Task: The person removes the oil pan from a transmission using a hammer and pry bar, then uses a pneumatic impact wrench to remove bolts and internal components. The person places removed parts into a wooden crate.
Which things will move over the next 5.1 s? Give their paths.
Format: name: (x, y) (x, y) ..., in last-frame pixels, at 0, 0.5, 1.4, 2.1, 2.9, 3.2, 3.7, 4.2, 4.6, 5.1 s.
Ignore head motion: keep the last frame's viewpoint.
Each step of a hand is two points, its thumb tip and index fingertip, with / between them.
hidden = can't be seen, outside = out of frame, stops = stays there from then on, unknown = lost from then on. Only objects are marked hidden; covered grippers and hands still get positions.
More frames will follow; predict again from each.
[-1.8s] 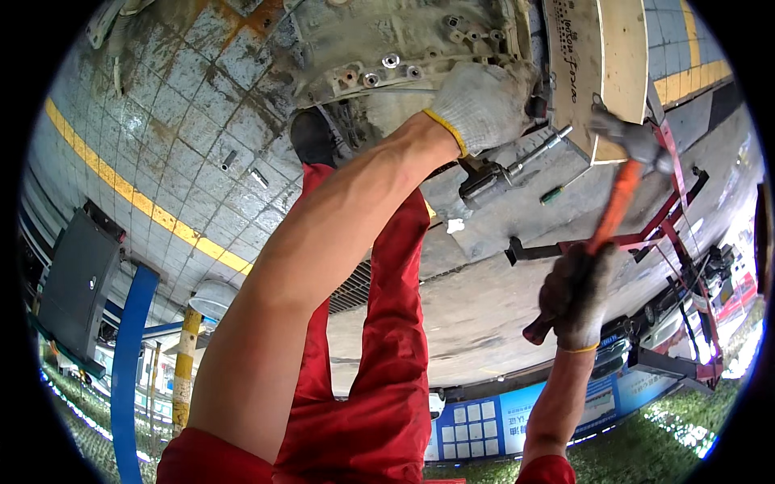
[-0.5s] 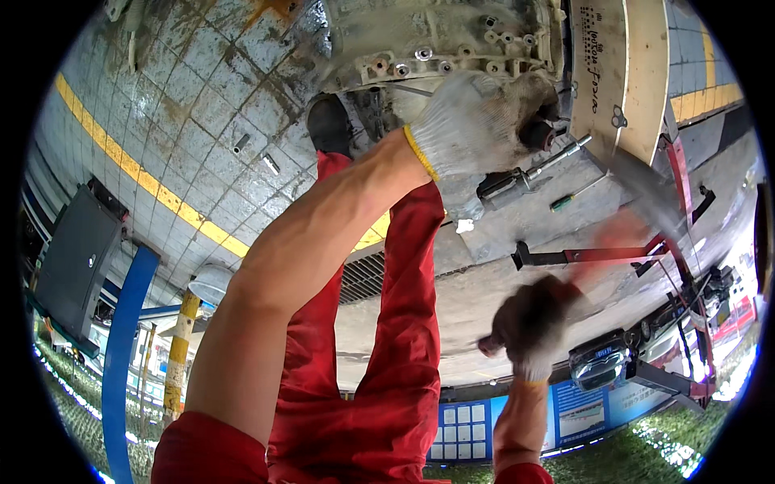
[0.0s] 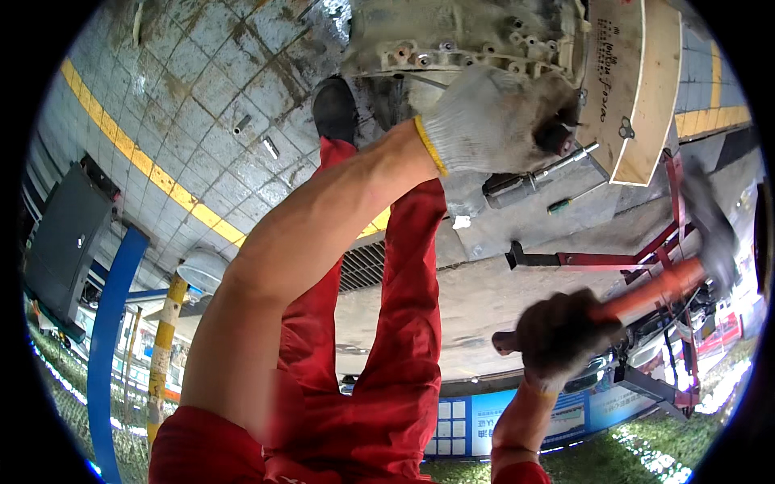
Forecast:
ball-peen hammer with orange handle: (654, 290) (638, 376) (587, 231) (614, 260) (601, 261) (592, 283) (268, 191) (237, 199) (243, 195) (249, 198)
long pry bar with dark red handle: (478, 100) (469, 101) (494, 103) (460, 121) (472, 176) (424, 257) (261, 215) (253, 217) (249, 218) (245, 219)
metal oil pan: (424, 97) (424, 97) (424, 97) (449, 102) (452, 94) stops
cordless impact wrench with socket extension: (505, 186) (505, 186) (505, 186) (505, 186) (505, 186) (505, 186) (505, 186) (505, 186) (505, 186) (495, 172)
left hand: (559, 144)/(564, 106) (557, 147)/(554, 107) (535, 124)/(533, 89) (513, 160)/(521, 141) (518, 251)/(519, 241) (498, 337)/(503, 307) (279, 220)/(268, 203) (243, 195)/(240, 195) (246, 194)/(241, 195) (275, 134)/(267, 114)
right hand: (615, 317)/(561, 318) (582, 366)/(539, 337) (548, 296)/(522, 297) (578, 304)/(519, 296) (571, 305)/(523, 294) (538, 330)/(506, 300) (344, 263)/(344, 244) (463, 224)/(467, 219) (496, 179)/(512, 169) (491, 154)/(510, 152)

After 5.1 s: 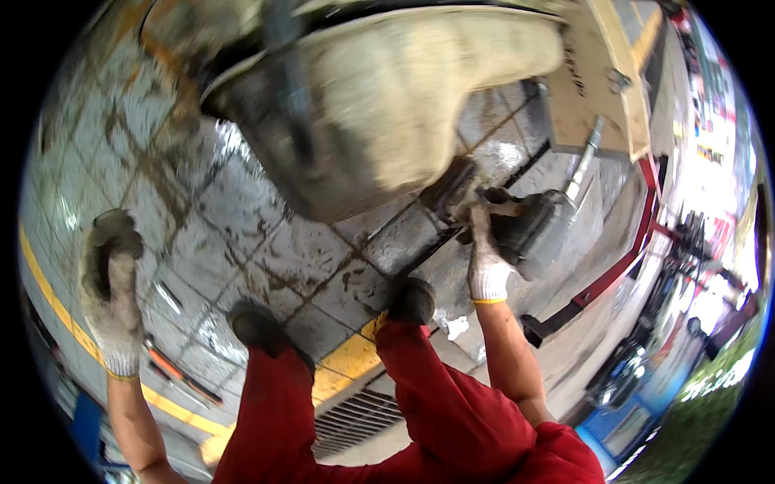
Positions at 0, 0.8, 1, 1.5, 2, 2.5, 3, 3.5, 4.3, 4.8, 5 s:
metal oil pan: (375, 103) (402, 76) (397, 73) (403, 76) (386, 82) (405, 106) (419, 109) (391, 101) (373, 146) (371, 156) (381, 170)
cordless impact wrench with socket extension: (509, 220) (591, 244) (583, 236) (590, 244) stops
left hand: (126, 259)/(119, 225) (291, 98)/(276, 120) (295, 71)/(313, 126) (306, 77)/(326, 145) (359, 137)/(344, 171) (404, 184)/(384, 223) (392, 186)/(382, 202) (346, 160)/(342, 179) (309, 236)/(309, 231) (307, 254)/(309, 251) (324, 292)/(314, 302)
right hand: (473, 210)/(496, 197) (578, 216)/(571, 216) (575, 215)/(566, 216) (562, 220)/(559, 227) (547, 54)/(513, 50) (557, 48)/(519, 40) (574, 42)/(511, 30) (560, 40)/(506, 26) (550, 126)/(509, 99) (550, 109)/(502, 98) (560, 123)/(520, 114)

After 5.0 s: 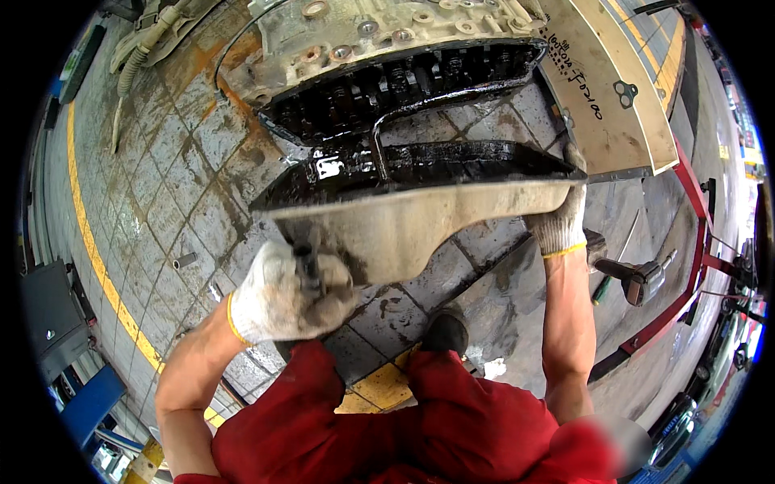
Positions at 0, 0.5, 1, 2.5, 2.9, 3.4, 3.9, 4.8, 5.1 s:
metal oil pan: (412, 203) (404, 205) (392, 222) (396, 256) (393, 250) (388, 255) (387, 251) (387, 253) (380, 278)
left hand: (341, 290)/(330, 296) (328, 308)/(325, 306) (340, 323)/(334, 317) (333, 340)/(348, 323) (342, 361)/(343, 326) (310, 353)/(314, 316) (284, 309)/(305, 307) (242, 276)/(285, 275) (280, 319)/(298, 319)
right hand: (570, 145)/(532, 142) (546, 182)/(516, 165) (549, 183)/(513, 172) (553, 206)/(515, 190) (556, 203)/(512, 190) (557, 202)/(511, 190) (553, 206)/(511, 192) (569, 224)/(523, 202) (559, 241)/(524, 224)

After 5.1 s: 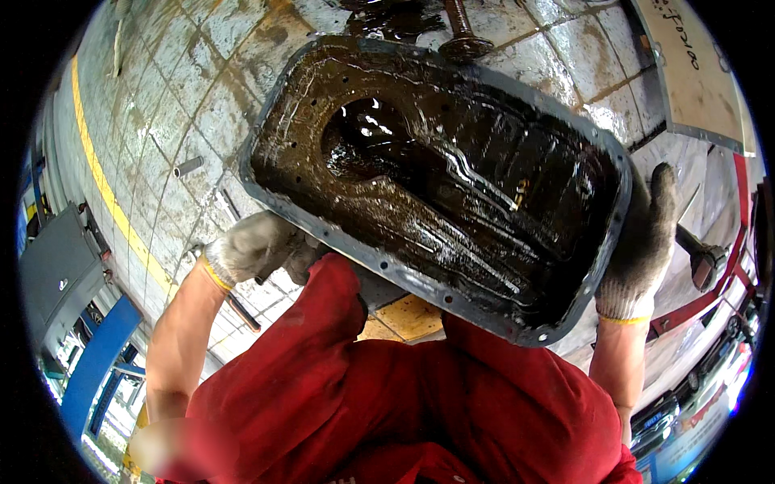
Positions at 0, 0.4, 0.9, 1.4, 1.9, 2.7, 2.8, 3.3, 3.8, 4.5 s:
metal oil pan: (438, 181) (367, 193) (255, 104) (255, 18) (256, 44) (269, 190) (285, 190) (290, 180) (314, 168) (181, 79)
left hand: (293, 231)/(317, 231) (260, 274)/(260, 258) (147, 297)/(141, 247) (133, 280)/(134, 221) (158, 273)/(135, 194) (181, 247)/(182, 221) (198, 251)/(198, 224) (206, 238)/(206, 212) (211, 235)/(212, 212) (170, 202)/(175, 175)
right hand: (660, 185)/(619, 151) (633, 174)/(575, 148) unknown

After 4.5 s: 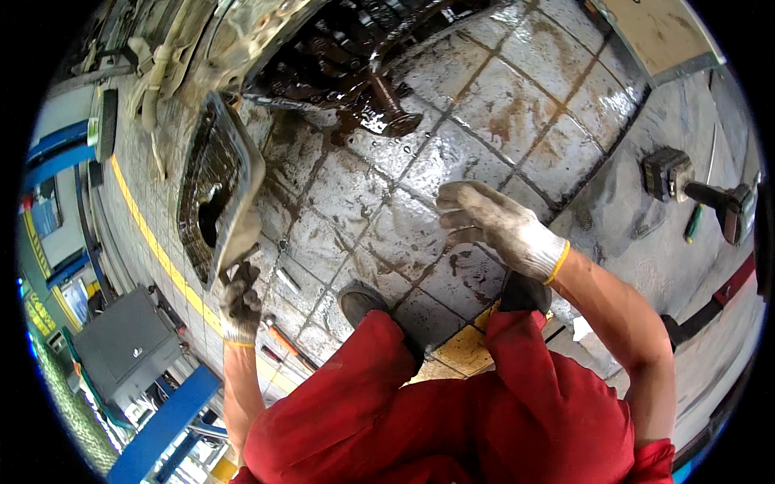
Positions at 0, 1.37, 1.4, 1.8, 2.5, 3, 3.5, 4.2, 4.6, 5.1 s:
metal oil pan: (222, 194) (238, 173) stops
thin flat metal blade: hidden hidden hidden hidden (430, 121) (357, 206) hidden hidden hidden hidden
left hand: (238, 289)/(238, 267) (299, 245)/(270, 231) (311, 247)/(283, 229) (405, 275)/(399, 254) (394, 272)/(384, 251) (425, 286)/(422, 263) (430, 296)/(425, 277) (431, 300)/(431, 281) (428, 300)/(423, 269) (437, 292)/(434, 273)
right hand: (462, 196)/(446, 198) (471, 200)/(470, 203) (471, 193)/(470, 191) (445, 89)/(436, 72) (440, 130)/(432, 105) (367, 217)/(383, 206) (385, 270)/(390, 248) (380, 285)/(385, 264) (366, 277)/(371, 256) (374, 252)/(381, 233)

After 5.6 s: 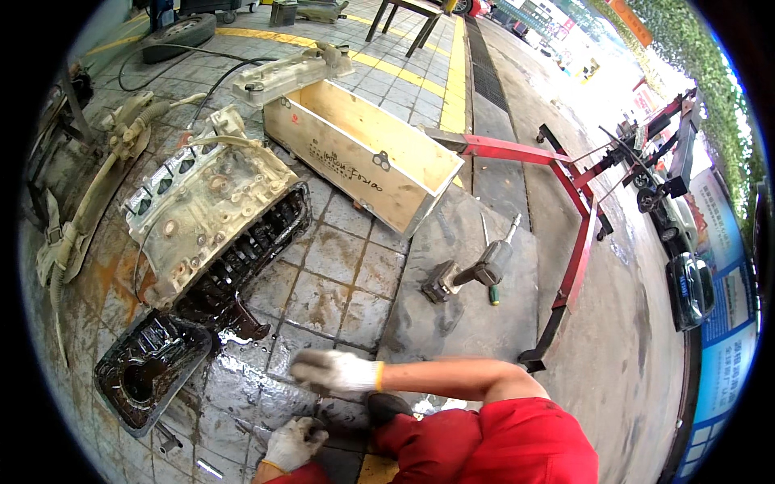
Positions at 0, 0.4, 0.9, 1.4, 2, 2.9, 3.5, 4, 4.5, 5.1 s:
cordless impact wrench with socket extension: (470, 275) (470, 275) (471, 276) (465, 272) (456, 272) (393, 291) (375, 281) (375, 284) (377, 292) (404, 291)
small oily bolt: hidden hidden hidden hidden hidden hidden hidden hidden (294, 196) (319, 206)
left hand: (325, 435)/(316, 427) (307, 419)/(298, 405) (368, 431)/(363, 417) (364, 428)/(358, 416) (328, 352)/(324, 344) (368, 247)/(379, 266) (349, 228)/(365, 245) (340, 223)/(361, 243) (355, 236)/(369, 254) (316, 223)/(319, 222)
right hand: (296, 372)/(296, 365) (441, 300)/(455, 298) (451, 269)/(464, 274) (469, 255)/(466, 264) (455, 281)/(437, 269) (377, 323)/(361, 310) (356, 309)/(354, 293) (349, 308)/(350, 287) (372, 311)/(356, 298) (429, 305)/(401, 310)

